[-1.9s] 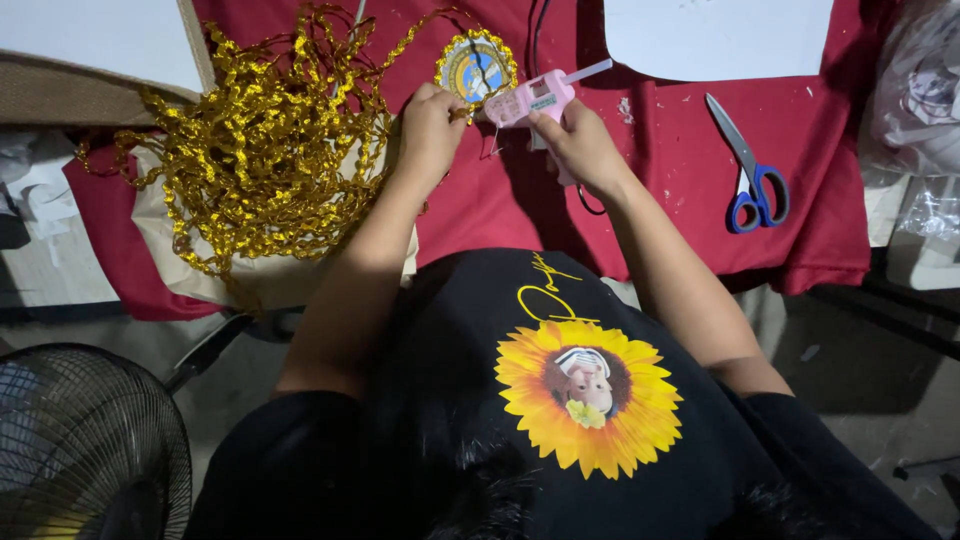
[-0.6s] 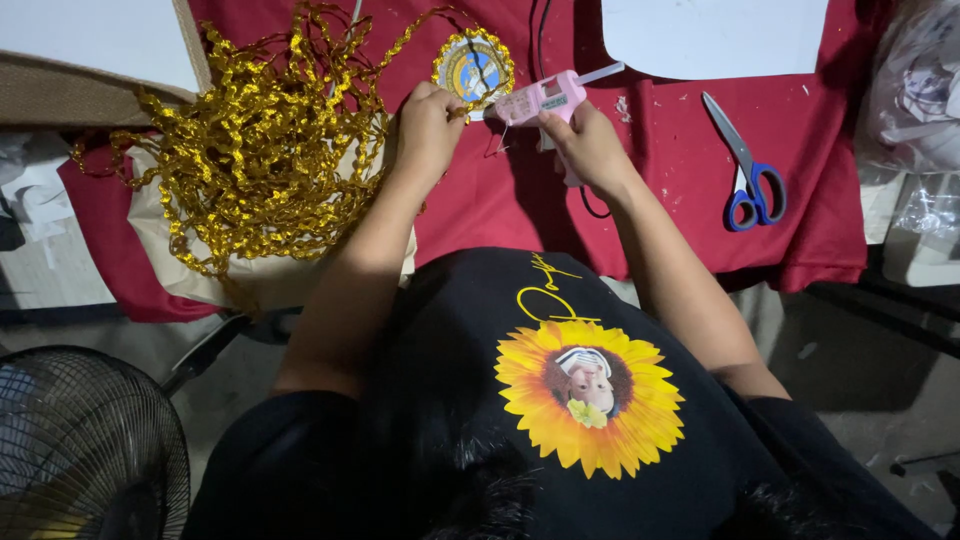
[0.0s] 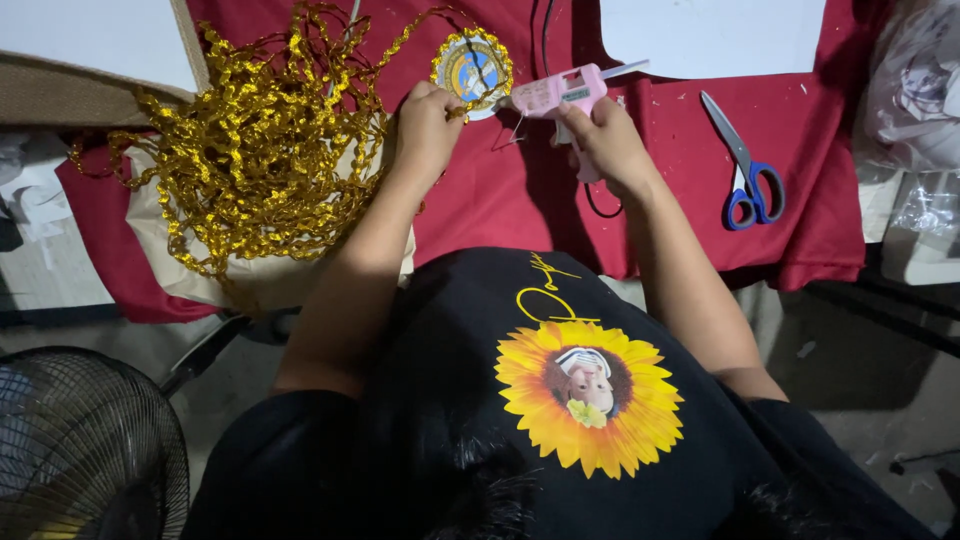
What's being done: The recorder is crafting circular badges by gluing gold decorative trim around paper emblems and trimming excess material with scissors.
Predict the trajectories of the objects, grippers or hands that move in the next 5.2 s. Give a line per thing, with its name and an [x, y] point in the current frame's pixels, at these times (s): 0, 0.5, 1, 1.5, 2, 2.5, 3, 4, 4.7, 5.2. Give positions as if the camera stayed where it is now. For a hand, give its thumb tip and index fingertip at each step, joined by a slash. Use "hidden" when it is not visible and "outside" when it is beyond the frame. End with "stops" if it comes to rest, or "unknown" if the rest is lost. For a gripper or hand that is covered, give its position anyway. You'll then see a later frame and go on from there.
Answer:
pink hot glue gun: [570, 94] [555, 98] [572, 92] [569, 93] [573, 90] [619, 82] [760, 48] [766, 58] stops
left hand: [458, 116]/[456, 108] [458, 116]/[456, 108] [458, 115]/[457, 108] [456, 117]/[455, 109] [457, 117]/[455, 108] [462, 115]/[455, 105] [467, 113]/[456, 101] [463, 129]/[463, 116] [465, 148]/[475, 119] [463, 146]/[474, 117]
right hand: [563, 107]/[560, 119] [550, 113]/[554, 121] [563, 105]/[562, 110] [561, 108]/[562, 117] [563, 105]/[565, 110] [622, 99]/[615, 102] [763, 59]/[740, 82] [509, 111]/[507, 113] [525, 117]/[521, 113] [515, 119]/[512, 108]

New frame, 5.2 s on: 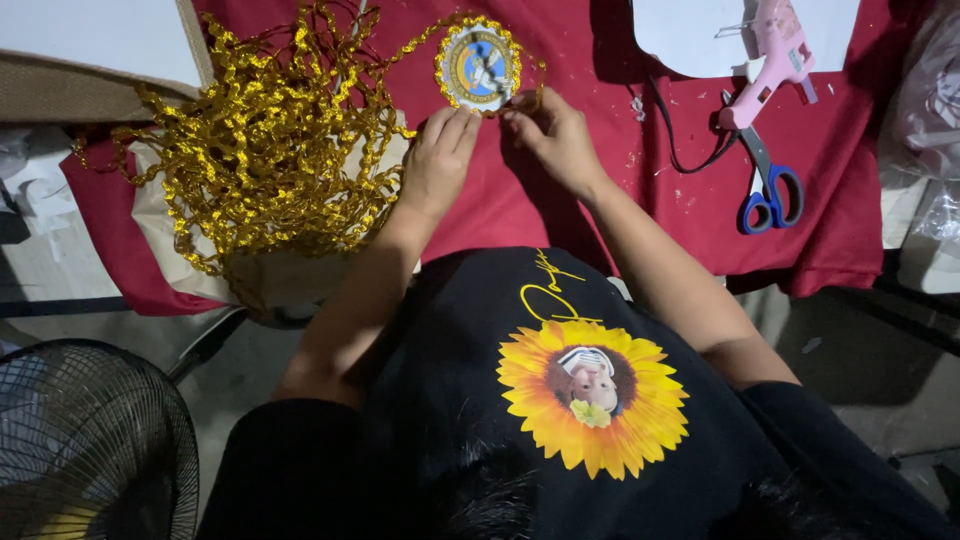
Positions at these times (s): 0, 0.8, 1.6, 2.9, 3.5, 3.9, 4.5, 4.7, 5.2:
gold decorative trim: [273, 147] [272, 150] [272, 147] [270, 148] [269, 153] [268, 153] [269, 165] stops
left hand: [464, 142]/[475, 113] [467, 145]/[480, 115] [473, 143]/[486, 108] [476, 139]/[497, 102] [479, 142]/[494, 105] [476, 144]/[494, 106] [472, 157]/[477, 123] stops
right hand: [516, 116]/[513, 104] [512, 110]/[524, 103] [521, 99]/[528, 95] [521, 93]/[531, 84] [520, 91]/[540, 81] [534, 126]/[522, 99] [517, 142]/[502, 107] [510, 144]/[493, 110] [514, 147]/[489, 114]

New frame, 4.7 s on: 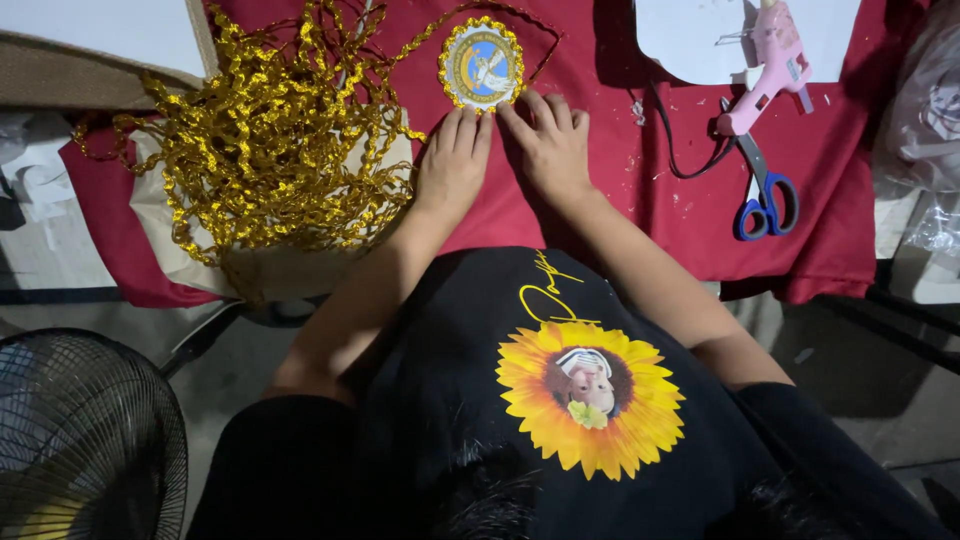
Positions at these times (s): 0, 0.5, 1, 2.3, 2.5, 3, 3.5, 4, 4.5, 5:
left hand: [479, 147]/[483, 112] [477, 145]/[481, 111] [474, 144]/[479, 112] [472, 137]/[477, 117] [470, 140]/[475, 123] [474, 144]/[478, 124] [469, 115]/[462, 112] [533, 140]/[537, 122] [560, 153]/[564, 137] [610, 222]/[599, 208]
right hand: [517, 135]/[502, 100] [521, 138]/[497, 104] [520, 143]/[498, 103] [529, 123]/[535, 121] [506, 143]/[515, 137] [505, 153]/[499, 133] [630, 103]/[641, 98] [613, 130]/[596, 121] [617, 148]/[597, 137] [634, 148]/[622, 156]

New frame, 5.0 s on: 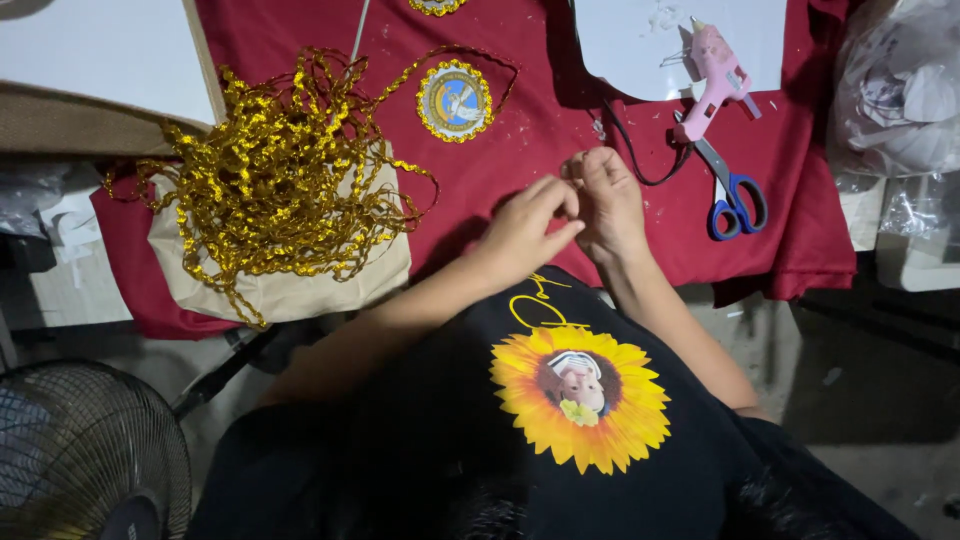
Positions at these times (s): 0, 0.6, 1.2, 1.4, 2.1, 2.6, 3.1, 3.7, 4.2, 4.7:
left hand: [579, 223]/[568, 211] [478, 198]/[470, 185] [477, 200]/[468, 182] [475, 198]/[467, 184] [456, 171]/[459, 158] [441, 153]/[442, 148] [472, 177]/[467, 145] [454, 173]/[455, 135] [456, 170]/[453, 165] [438, 98]/[437, 92]
right hand: [596, 158]/[587, 167] [507, 165]/[514, 160] [487, 179]/[476, 153] [511, 164]/[497, 140] [518, 127]/[511, 115] [556, 154]/[550, 170] [496, 127]/[510, 117] [518, 115]/[516, 115] [496, 157]/[499, 151] [492, 155]/[491, 148]

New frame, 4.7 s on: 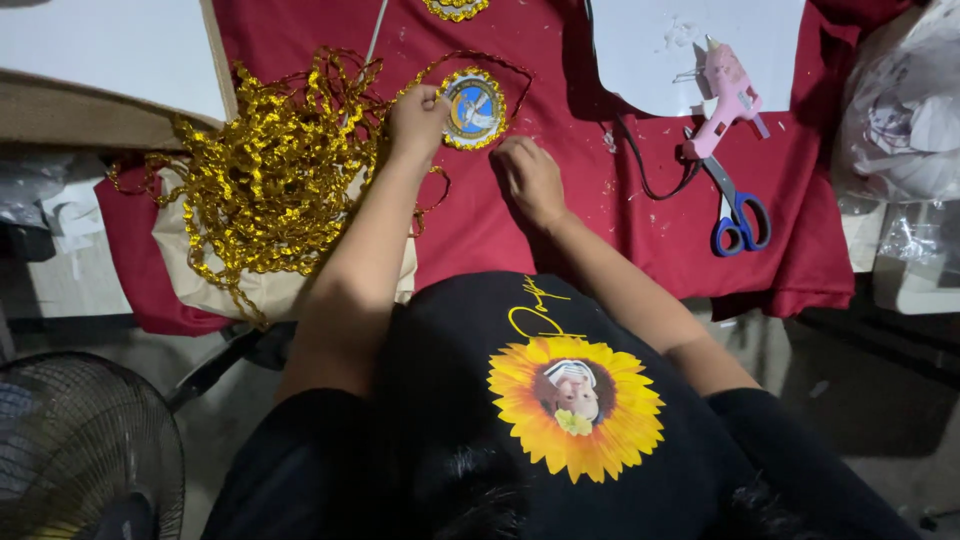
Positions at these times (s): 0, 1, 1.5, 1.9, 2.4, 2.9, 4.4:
round blue eagle paper emblem: [471, 110] [478, 107] [514, 113] [525, 125] [522, 106] [553, 77] [519, 129]
left hand: [447, 101]/[445, 94] [456, 137]/[444, 132] [491, 142]/[492, 125] [498, 155]/[499, 125] [494, 142]/[467, 69] [530, 133]/[534, 97] [575, 208]/[587, 201]
right hand: [499, 161]/[498, 154] [563, 111]/[552, 144] [570, 109]/[560, 118] [592, 89]/[576, 102] [611, 58]/[604, 43] [592, 63]/[582, 68] [602, 131]/[592, 129]

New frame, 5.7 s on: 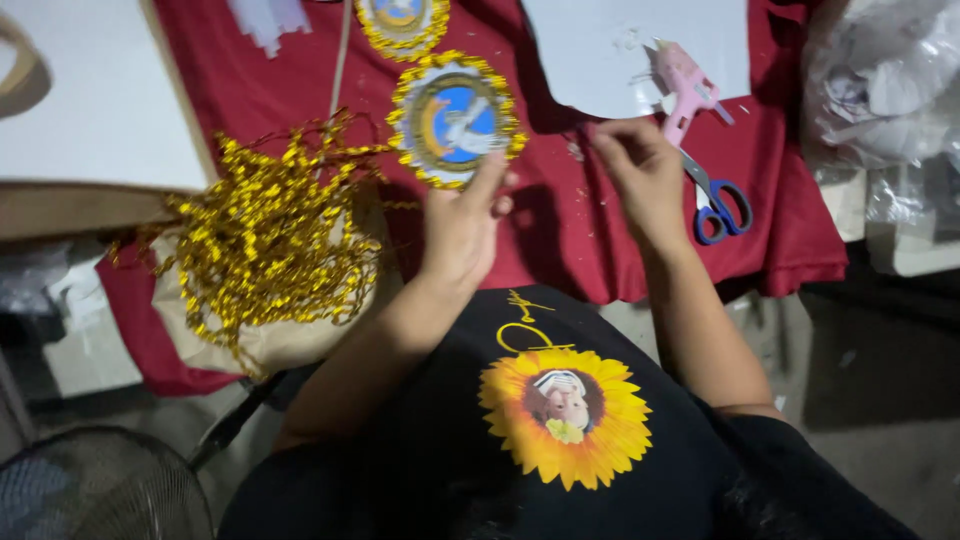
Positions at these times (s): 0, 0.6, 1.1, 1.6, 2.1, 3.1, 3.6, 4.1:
blue-handled scissors: [708, 189] [733, 184] [769, 189] [527, 245] [540, 215] [558, 151] [556, 140] [558, 139]
round blue eagle paper emblem: [456, 121] [554, 116] [440, 83] [362, 116] [381, 106] [394, 103] [389, 98] [385, 100]
gold decorative trim: [273, 237] [344, 214] [267, 233] [235, 267] [224, 270] [230, 262] stops
left hand: [493, 159]/[492, 146] [579, 158]/[580, 149] [489, 137]/[488, 121] [436, 167]/[423, 136] [450, 159]/[447, 132] [459, 166]/[468, 134] [446, 154]/[466, 135] [442, 153]/[461, 136]
right hand: [601, 141]/[600, 134] [732, 225]/[749, 198] [732, 260]/[766, 236] [580, 361]/[536, 281] [546, 302]/[553, 221] [583, 238]/[622, 145] [604, 219]/[628, 145] [622, 205]/[629, 134]

